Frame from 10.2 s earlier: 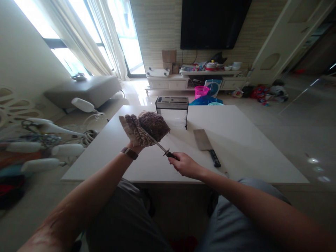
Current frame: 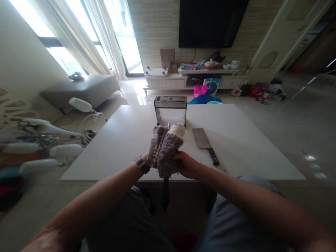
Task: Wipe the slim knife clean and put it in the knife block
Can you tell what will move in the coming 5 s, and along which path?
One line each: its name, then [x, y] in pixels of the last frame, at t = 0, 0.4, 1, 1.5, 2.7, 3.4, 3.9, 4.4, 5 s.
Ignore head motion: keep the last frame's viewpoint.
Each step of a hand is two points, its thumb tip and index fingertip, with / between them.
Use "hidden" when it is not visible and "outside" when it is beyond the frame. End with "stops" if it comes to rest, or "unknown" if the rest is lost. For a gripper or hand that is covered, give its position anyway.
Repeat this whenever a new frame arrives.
slim steel rod knife with black handle: [165, 185] [173, 159] [175, 147] [182, 148] [177, 150] [192, 139] [176, 151] [191, 139] [186, 131]
fluffy brown and cream cloth: [167, 147] [183, 129] [191, 125] [196, 125] [189, 131] [233, 110] [187, 133] [220, 111] [202, 121]
right hand: [168, 159]/[164, 154] [180, 139]/[181, 134] [190, 132]/[190, 127] [195, 120]/[193, 118] [186, 135]/[188, 124] [231, 104]/[226, 103] [185, 135]/[187, 128] [217, 111]/[216, 108] [202, 118]/[199, 116]

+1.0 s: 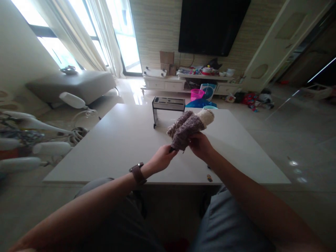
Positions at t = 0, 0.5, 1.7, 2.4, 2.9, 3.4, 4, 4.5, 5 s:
slim steel rod knife with black handle: [172, 149] [179, 151] [174, 152] [190, 142] [173, 153] [189, 141] [183, 133] [173, 152] [190, 142]
fluffy brown and cream cloth: [189, 128] [194, 128] [187, 133] [229, 115] [185, 135] [217, 116] [200, 125] [186, 133] [228, 115]
left hand: [179, 150]/[176, 155] [183, 154]/[180, 159] [185, 154]/[178, 158] [185, 158]/[176, 160] [181, 154]/[179, 157] [185, 157]/[178, 160] [179, 149]/[176, 152] [179, 152]/[180, 153] [183, 154]/[178, 158]
right hand: [188, 135]/[188, 129] [194, 123]/[191, 121] [184, 137]/[186, 127] [228, 110]/[223, 109] [183, 137]/[185, 131] [214, 116]/[214, 112] [200, 121]/[197, 120] [183, 136]/[188, 127] [222, 113]/[219, 110]

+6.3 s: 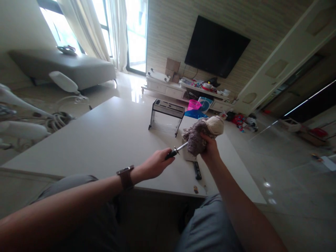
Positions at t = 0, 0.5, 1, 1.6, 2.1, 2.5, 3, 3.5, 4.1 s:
slim steel rod knife with black handle: [181, 147] [182, 146] [181, 141] [172, 154] [186, 151] [182, 150] [169, 159] stops
fluffy brown and cream cloth: [202, 134] [217, 133] [192, 138] [187, 141] [215, 133] [201, 135] [183, 144] stops
left hand: [175, 158]/[170, 161] [177, 158]/[170, 162] [177, 154]/[171, 161] [178, 157]/[172, 164] [181, 162]/[171, 169] [179, 165]/[173, 168] [179, 165]/[178, 165] stops
right hand: [199, 134]/[200, 129] [217, 128]/[212, 126] [193, 138]/[191, 134] [184, 143]/[187, 135] [213, 130]/[210, 125] [200, 135]/[200, 130] [182, 144]/[184, 138] stops

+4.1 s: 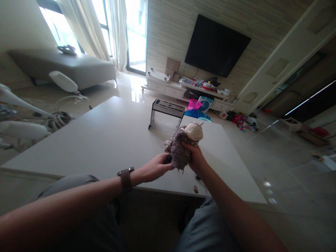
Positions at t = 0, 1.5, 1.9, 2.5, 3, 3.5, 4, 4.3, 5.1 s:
slim steel rod knife with black handle: [169, 159] [168, 159] [168, 159] [169, 159] [168, 160] [168, 160] [178, 151] [184, 150] [169, 155]
fluffy brown and cream cloth: [183, 143] [183, 144] [183, 144] [182, 144] [182, 144] [182, 144] [193, 137] [209, 134] [183, 142]
right hand: [181, 144]/[182, 138] [181, 144]/[181, 138] [181, 144]/[181, 138] [181, 144]/[181, 139] [181, 144]/[181, 139] [180, 144]/[181, 139] [192, 136]/[192, 131] [206, 130]/[204, 127] [181, 143]/[183, 137]

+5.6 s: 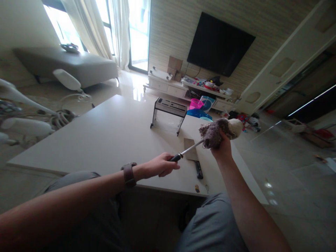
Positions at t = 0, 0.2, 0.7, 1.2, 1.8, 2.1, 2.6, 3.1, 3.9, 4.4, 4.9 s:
slim steel rod knife with black handle: [187, 150] [185, 148] [171, 155] [186, 149] [169, 152] [172, 152] [187, 149] [168, 154] [187, 150] [169, 154] [185, 147]
fluffy brown and cream cloth: [219, 132] [213, 132] [185, 141] [216, 132] [183, 143] [188, 140] [218, 131] [183, 143] [215, 132] [185, 143] [206, 133]
left hand: [181, 168]/[172, 168] [180, 167]/[172, 166] [180, 164]/[175, 164] [179, 155]/[170, 166] [176, 153]/[174, 157] [178, 155]/[176, 159] [179, 158]/[174, 164] [177, 155]/[175, 161] [180, 159]/[176, 165] [178, 155]/[175, 160] [181, 156]/[175, 162]
right hand: [217, 127]/[213, 125] [213, 129]/[209, 126] [183, 141]/[184, 137] [215, 128]/[213, 126] [183, 142]/[183, 136] [185, 140]/[187, 134] [216, 128]/[213, 125] [181, 143]/[183, 136] [213, 128]/[211, 126] [183, 143]/[185, 137] [204, 131]/[205, 128]

